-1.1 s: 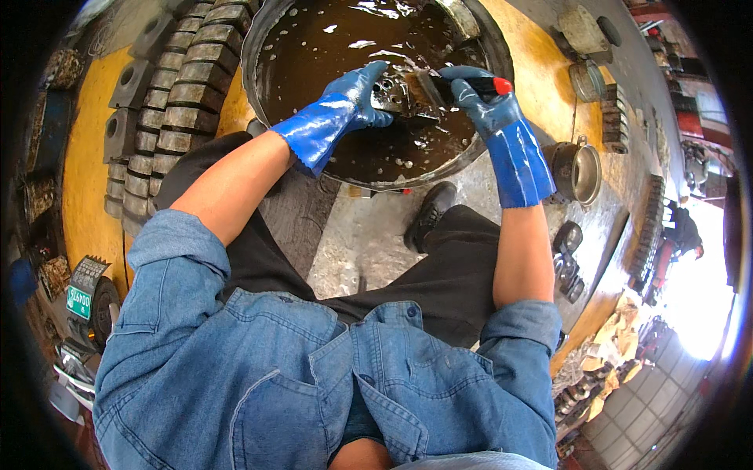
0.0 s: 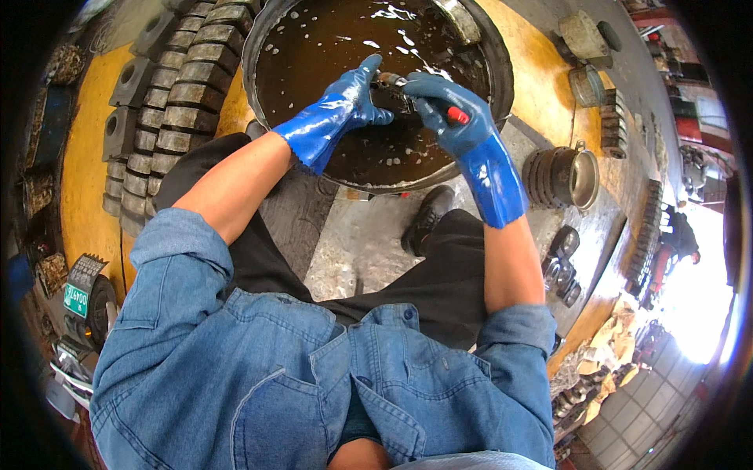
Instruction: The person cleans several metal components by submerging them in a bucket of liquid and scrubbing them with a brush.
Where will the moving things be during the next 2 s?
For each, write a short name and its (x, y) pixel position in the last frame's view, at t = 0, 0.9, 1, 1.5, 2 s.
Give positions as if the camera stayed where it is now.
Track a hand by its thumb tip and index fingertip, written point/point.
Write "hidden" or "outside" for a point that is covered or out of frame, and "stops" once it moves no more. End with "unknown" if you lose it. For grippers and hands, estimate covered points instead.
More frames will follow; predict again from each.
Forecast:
brush with black handle and red tip: (428, 102) (460, 92) (457, 94) (462, 91) (453, 91)
right hand: (418, 104)/(411, 88) (451, 92)/(446, 80) (450, 95)/(444, 82) (451, 90)/(446, 79) (449, 89)/(446, 79)

